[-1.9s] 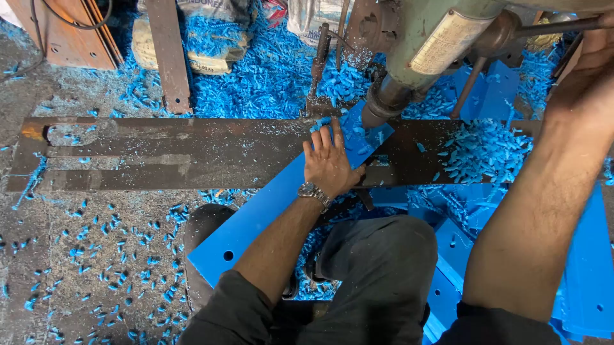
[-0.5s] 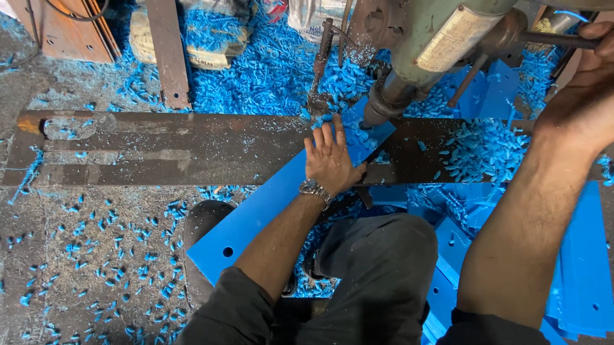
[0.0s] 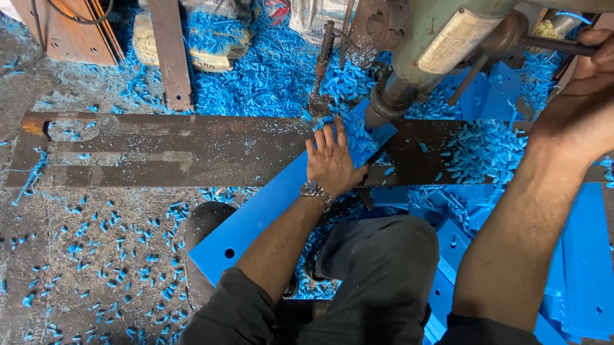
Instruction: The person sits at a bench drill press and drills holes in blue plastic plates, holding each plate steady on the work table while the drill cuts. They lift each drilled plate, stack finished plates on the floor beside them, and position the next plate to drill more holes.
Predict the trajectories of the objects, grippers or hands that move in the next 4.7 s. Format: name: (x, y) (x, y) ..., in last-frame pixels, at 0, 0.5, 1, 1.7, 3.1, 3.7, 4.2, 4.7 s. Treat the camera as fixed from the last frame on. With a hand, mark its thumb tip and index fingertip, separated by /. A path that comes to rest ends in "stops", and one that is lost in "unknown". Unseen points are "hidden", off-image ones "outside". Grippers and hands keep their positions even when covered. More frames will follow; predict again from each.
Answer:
blue plastic plate: (290, 196) (289, 196) (275, 136) (268, 81) (287, 190) (311, 189) stops
left hand: (367, 169)/(334, 117) (366, 171)/(334, 119) (349, 158)/(340, 97) (331, 65)/(326, 35) (311, 180)/(274, 159) (401, 120)/(396, 100) (397, 122)/(399, 99) (411, 113)/(394, 78)
right hand: outside/(595, 84) outside/(591, 89) outside/(595, 107) (596, 78)/(580, 63) outside/(597, 102) outside/(587, 97) outside/(586, 94) outside/(583, 97)

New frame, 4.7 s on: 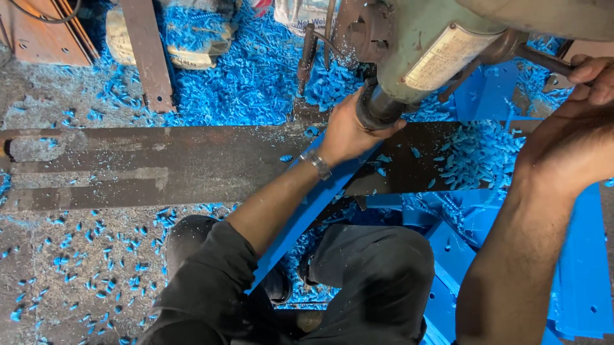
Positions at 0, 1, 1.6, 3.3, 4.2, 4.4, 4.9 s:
blue plastic plate: (299, 206) (299, 206) (299, 206) (280, 219) (297, 260) (297, 260) (280, 233)
drill press feed handle: (508, 48) (507, 43) (520, 52) hidden (503, 50) (509, 57) (504, 58)
drill chuck: (376, 112) (372, 117) (378, 120) (374, 131) stops
left hand: (402, 128)/(383, 89) (384, 137)/(364, 103) (386, 146)/(375, 106) (368, 182)/(323, 124) (386, 10)/outside (358, 127)/(333, 87) (351, 200)/(317, 143)
right hand: outside/(589, 116) outside/(592, 106) outside unknown

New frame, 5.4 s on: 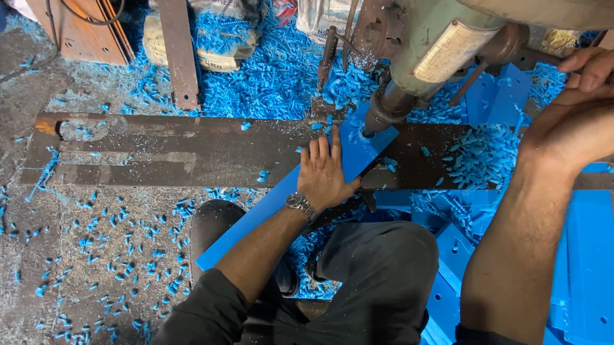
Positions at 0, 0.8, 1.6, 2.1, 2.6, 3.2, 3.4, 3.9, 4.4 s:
right hand: outside/(584, 99) outside/(585, 111) outside/(584, 120) outside/(582, 121) outside/(586, 122) outside/(577, 114) outside/(575, 115) (609, 104)/(575, 120) (607, 107)/(572, 121)

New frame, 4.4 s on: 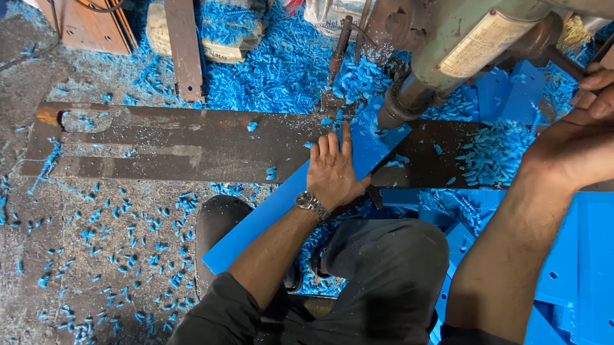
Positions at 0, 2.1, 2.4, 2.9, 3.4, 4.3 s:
blue plastic plate: (303, 190) (306, 193) (306, 196) (245, 251) (3, 268) (240, 238)
drill press feed handle: (537, 41) (536, 48) (533, 58) (572, 78) stops
left hand: (372, 181)/(341, 123) (375, 180)/(342, 124) (371, 187)/(342, 128) (285, 262)/(255, 191) outside (118, 255)/(146, 214)
right hand: outside/(592, 122) outside/(586, 13) (529, 102)/(498, 126) (446, 232)/(434, 237) (311, 290)/(309, 282) (339, 263)/(338, 232)

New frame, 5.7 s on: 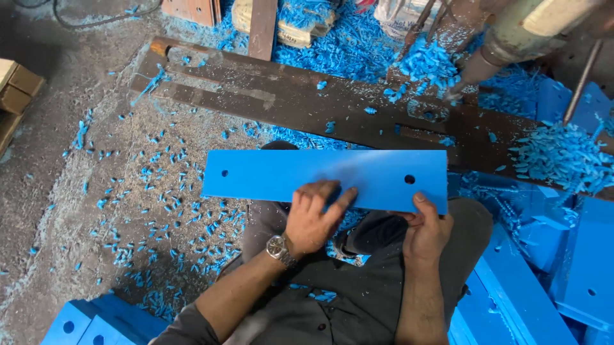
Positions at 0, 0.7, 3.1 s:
blue plastic plate: (324, 179) (323, 178) (352, 139)
left hand: (334, 211)/(352, 189) (332, 168)/(330, 149) (423, 137)/(413, 76)
right hand: (421, 196)/(414, 190) (389, 201)/(396, 179) unknown

